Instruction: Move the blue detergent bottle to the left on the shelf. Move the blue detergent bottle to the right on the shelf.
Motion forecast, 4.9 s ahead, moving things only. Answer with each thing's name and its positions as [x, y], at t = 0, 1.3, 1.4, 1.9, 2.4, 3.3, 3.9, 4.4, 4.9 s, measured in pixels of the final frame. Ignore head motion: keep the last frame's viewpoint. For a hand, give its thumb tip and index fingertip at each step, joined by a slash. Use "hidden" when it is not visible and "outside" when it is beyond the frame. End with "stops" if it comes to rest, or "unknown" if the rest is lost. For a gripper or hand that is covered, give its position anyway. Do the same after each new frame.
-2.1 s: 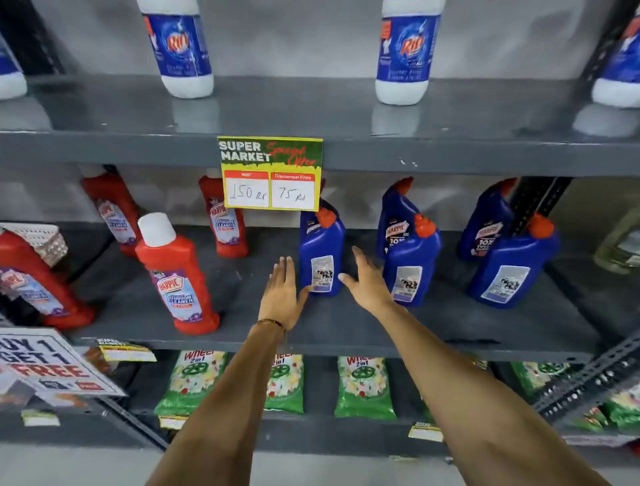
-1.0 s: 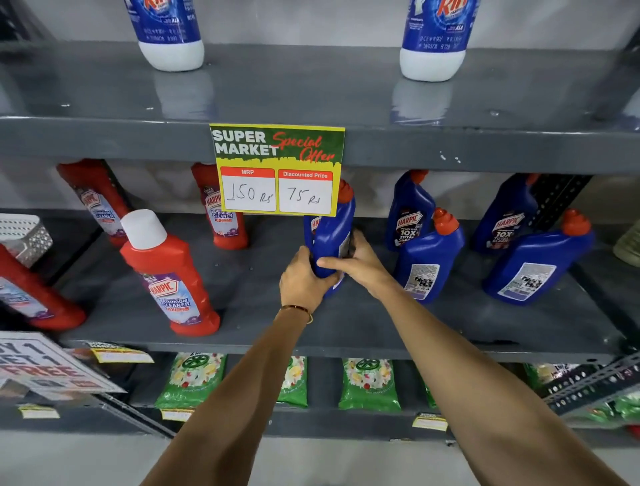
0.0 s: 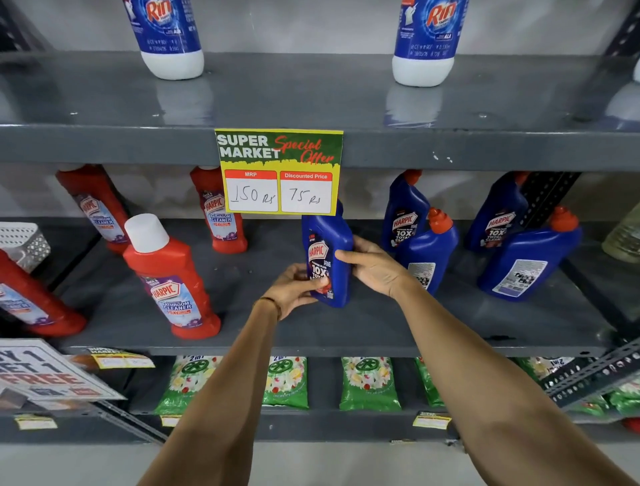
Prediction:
blue Harpic bottle with orange cap: [427, 255] [427, 255] [427, 255] [425, 258] [450, 247] [438, 258] [430, 256] [424, 256] [424, 256]
left hand: [327, 281]/[318, 270] [374, 300]/[355, 297] [390, 295]/[368, 286] [413, 294]/[393, 268] [445, 282]/[419, 274] [444, 291]/[410, 271] [428, 288]/[398, 281] [486, 293]/[458, 293] [520, 288]/[494, 264]
right hand: [334, 257]/[327, 237] [413, 298]/[417, 291] [428, 291]/[434, 288] [432, 284]/[428, 266] [432, 265]/[432, 239] [447, 261]/[436, 241] [450, 267]/[445, 245] [535, 294]/[535, 289] [539, 282]/[535, 267]

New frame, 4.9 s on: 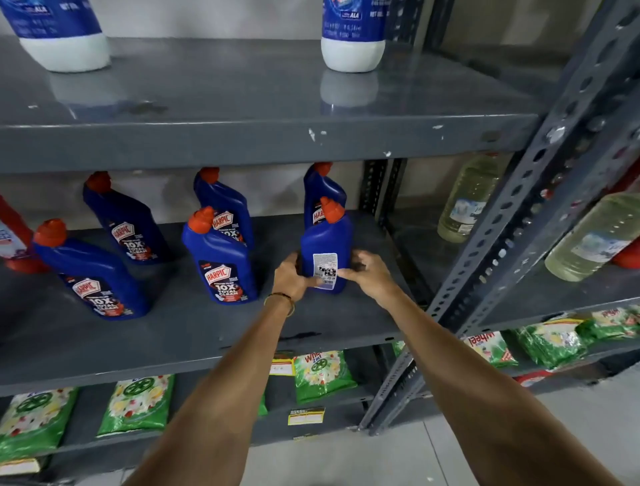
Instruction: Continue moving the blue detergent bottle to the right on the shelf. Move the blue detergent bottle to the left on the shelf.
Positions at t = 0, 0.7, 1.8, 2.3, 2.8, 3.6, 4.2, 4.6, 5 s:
blue Harpic bottle with orange cap: [326, 251] [334, 253] [339, 250] [337, 251] [341, 262] [351, 282] stops
left hand: [324, 283]/[308, 260] [334, 291]/[326, 270] [338, 277]/[315, 268] [328, 286]/[318, 276] [331, 295]/[316, 286] [340, 322]/[324, 310] [287, 331]/[279, 318] [224, 329]/[216, 314] [211, 296]/[203, 285]
right hand: [338, 276]/[342, 260] [321, 274]/[327, 239] [340, 260]/[341, 236] [352, 286]/[356, 275] [356, 288]/[359, 281] [366, 311]/[364, 304] [360, 326]/[370, 325] [264, 326]/[278, 317] [239, 290]/[261, 278]

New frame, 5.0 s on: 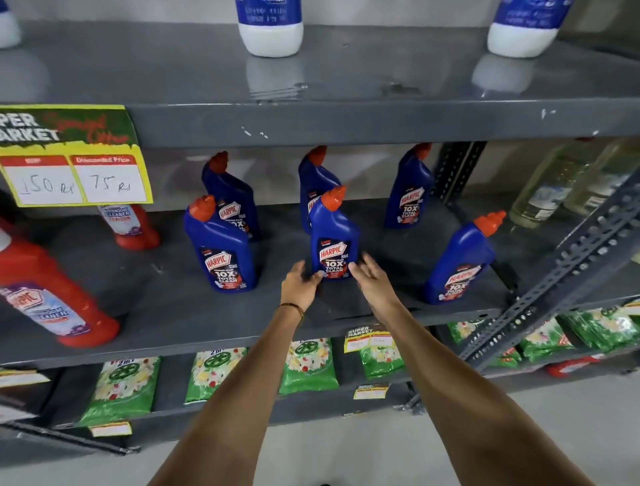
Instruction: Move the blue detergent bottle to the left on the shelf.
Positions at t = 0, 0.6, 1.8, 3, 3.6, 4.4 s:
blue Harpic bottle with orange cap: [220, 248] [220, 248] [220, 248] [222, 255] [216, 283] [216, 282]
blue Harpic bottle with orange cap: [334, 238] [337, 254] [343, 273] stops
left hand: [323, 271]/[307, 262] [321, 284]/[312, 279] [270, 309]/[261, 301] [208, 281]/[207, 272] [202, 312]/[202, 300] [201, 312]/[199, 298]
right hand: [348, 266]/[360, 256] [349, 281]/[352, 272] [354, 310]/[375, 304] [241, 276]/[258, 265] [240, 305]/[248, 295] [241, 304]/[251, 293]

